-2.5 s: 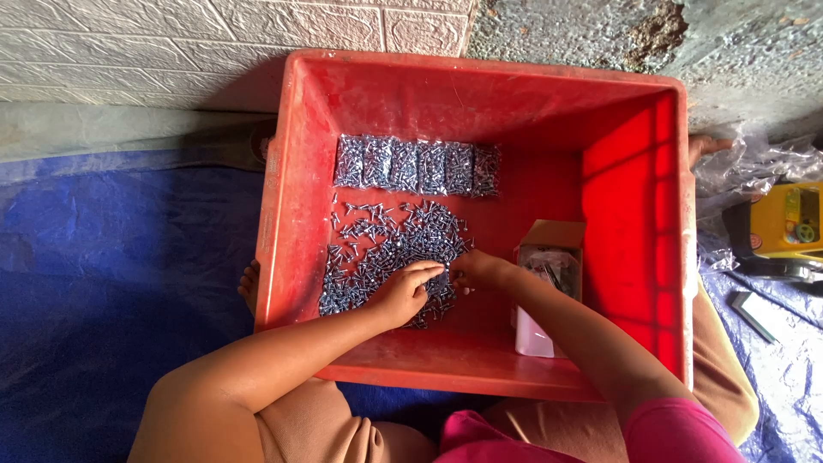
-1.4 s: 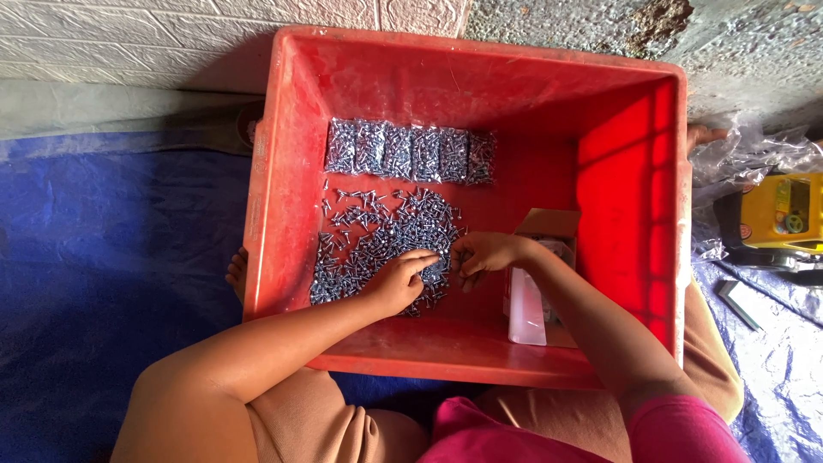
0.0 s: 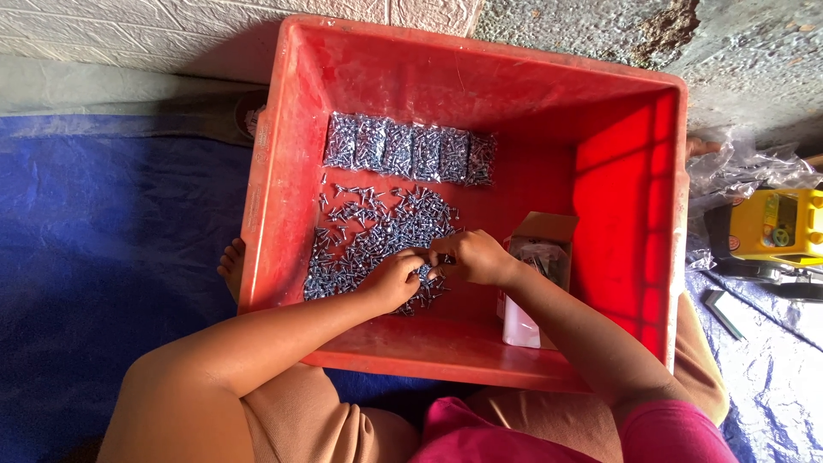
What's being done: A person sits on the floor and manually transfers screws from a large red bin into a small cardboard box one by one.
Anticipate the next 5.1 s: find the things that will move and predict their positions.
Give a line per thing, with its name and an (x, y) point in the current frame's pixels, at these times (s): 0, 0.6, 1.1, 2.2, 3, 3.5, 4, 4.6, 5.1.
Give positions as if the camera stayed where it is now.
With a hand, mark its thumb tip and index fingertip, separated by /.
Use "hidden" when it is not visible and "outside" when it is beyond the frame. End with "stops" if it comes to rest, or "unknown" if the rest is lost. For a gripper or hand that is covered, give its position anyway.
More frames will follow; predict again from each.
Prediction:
left hand: (415, 280)/(422, 277) (411, 278)/(436, 260) (412, 278)/(434, 260) (413, 278)/(437, 259) (414, 278)/(438, 261) (413, 278)/(438, 260) (412, 278)/(436, 260) (414, 280)/(428, 273) (411, 278)/(436, 258)
right hand: (432, 277)/(437, 265) (445, 293)/(447, 280) (446, 270)/(445, 268) (453, 251)/(450, 245) (457, 270)/(461, 260) (454, 281)/(456, 275) (453, 233)/(453, 249) (437, 267)/(423, 267) (445, 254)/(441, 253)

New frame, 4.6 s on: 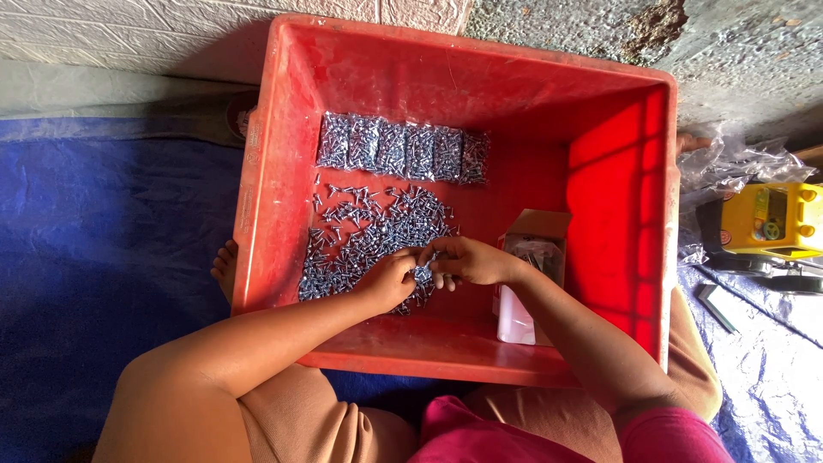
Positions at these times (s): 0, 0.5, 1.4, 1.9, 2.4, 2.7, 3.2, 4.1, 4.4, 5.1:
left hand: (410, 278)/(423, 272) (407, 277)/(431, 256) (407, 276)/(429, 260) (407, 277)/(433, 263) (409, 278)/(431, 259) (409, 277)/(430, 259) (407, 276)/(430, 259) (408, 278)/(424, 270) (407, 276)/(428, 260) (406, 278)/(428, 260)
right hand: (433, 265)/(419, 266) (441, 252)/(437, 252) (440, 256)/(436, 252) (431, 271)/(427, 268) (445, 273)/(442, 269) (448, 272)/(445, 270) (442, 256)/(442, 256) (433, 258)/(422, 256) (443, 270)/(444, 255) (449, 255)/(438, 251)

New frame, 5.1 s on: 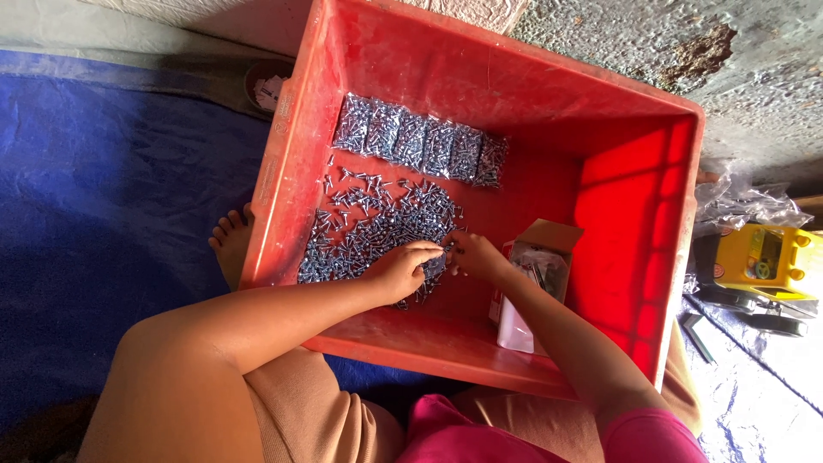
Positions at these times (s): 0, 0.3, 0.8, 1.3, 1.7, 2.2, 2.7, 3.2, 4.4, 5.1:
left hand: (415, 271)/(440, 257) (417, 272)/(439, 260) (420, 273)/(425, 272) (418, 271)/(426, 269) (416, 270)/(436, 257) (416, 270)/(440, 254) (416, 271)/(441, 255) (416, 271)/(432, 263) (409, 264)/(437, 249) (409, 264)/(435, 249)
right hand: (456, 254)/(444, 248) (456, 238)/(445, 227) (437, 259)/(439, 254) (441, 262)/(445, 258) (442, 251)/(443, 237) (449, 264)/(444, 247) (451, 242)/(452, 235) (439, 262)/(438, 254) (459, 259)/(443, 255) (445, 248)/(444, 246)

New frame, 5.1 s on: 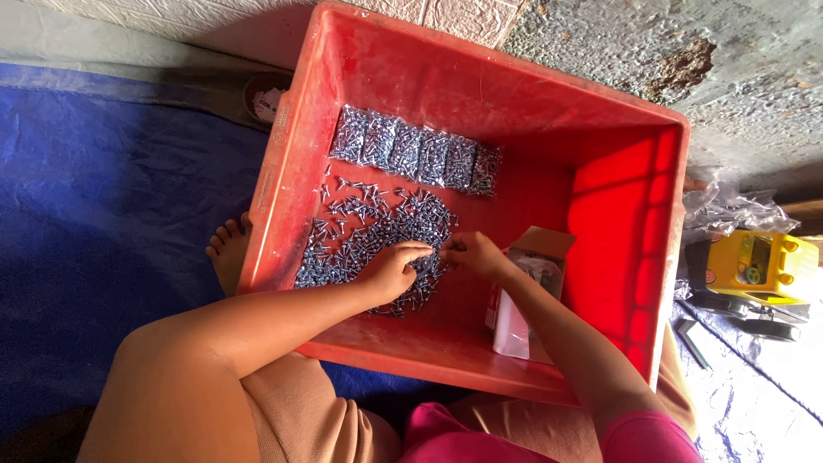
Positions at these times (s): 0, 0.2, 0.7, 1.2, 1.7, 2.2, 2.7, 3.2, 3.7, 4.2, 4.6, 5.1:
right hand: (441, 255)/(440, 253) (443, 247)/(440, 245) (428, 268)/(428, 261) (443, 255)/(444, 243) (440, 262)/(443, 259) (442, 235)/(447, 237) (432, 260)/(438, 259) (432, 263)/(432, 257) (447, 272)/(441, 245) (446, 274)/(451, 263) (443, 250)/(443, 244) (439, 247)/(437, 238)

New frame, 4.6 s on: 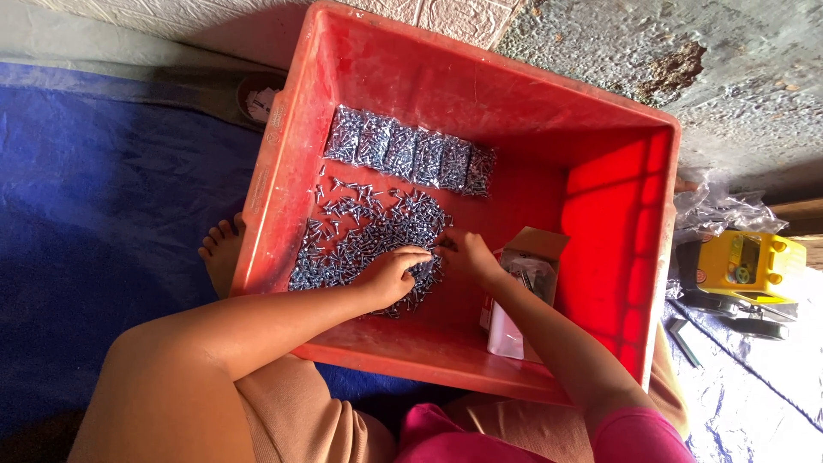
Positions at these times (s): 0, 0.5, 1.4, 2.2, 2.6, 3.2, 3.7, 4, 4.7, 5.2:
right hand: (436, 251)/(437, 246) (433, 249)/(430, 239) (421, 270)/(422, 261) (442, 272)/(439, 257) (456, 242)/(447, 242) (435, 247)/(440, 238) (422, 262)/(423, 267) (420, 268)/(425, 267) (453, 267)/(440, 265) (445, 256)/(432, 250)

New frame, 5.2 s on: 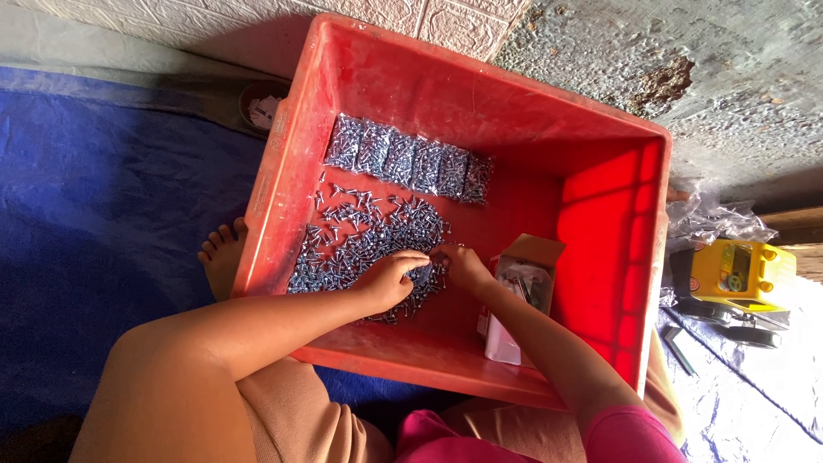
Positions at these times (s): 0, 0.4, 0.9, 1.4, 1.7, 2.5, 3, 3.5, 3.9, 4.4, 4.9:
left hand: (402, 281)/(427, 265) (402, 281)/(428, 265) (401, 281)/(428, 265) (405, 280)/(421, 278) (408, 280)/(413, 281) (401, 279)/(427, 262) (403, 280)/(428, 263) (408, 282)/(432, 265) (406, 279)/(431, 264) (405, 279)/(430, 266) (407, 280)/(426, 269)
right hand: (444, 262)/(431, 256) (433, 264)/(438, 250) (437, 251)/(439, 244) (417, 277)/(421, 269) (409, 273)/(416, 267) (443, 282)/(433, 268) (431, 255)/(430, 259) (432, 246)/(427, 241) (433, 251)/(425, 250) (422, 270)/(419, 265) (417, 278)/(416, 274)

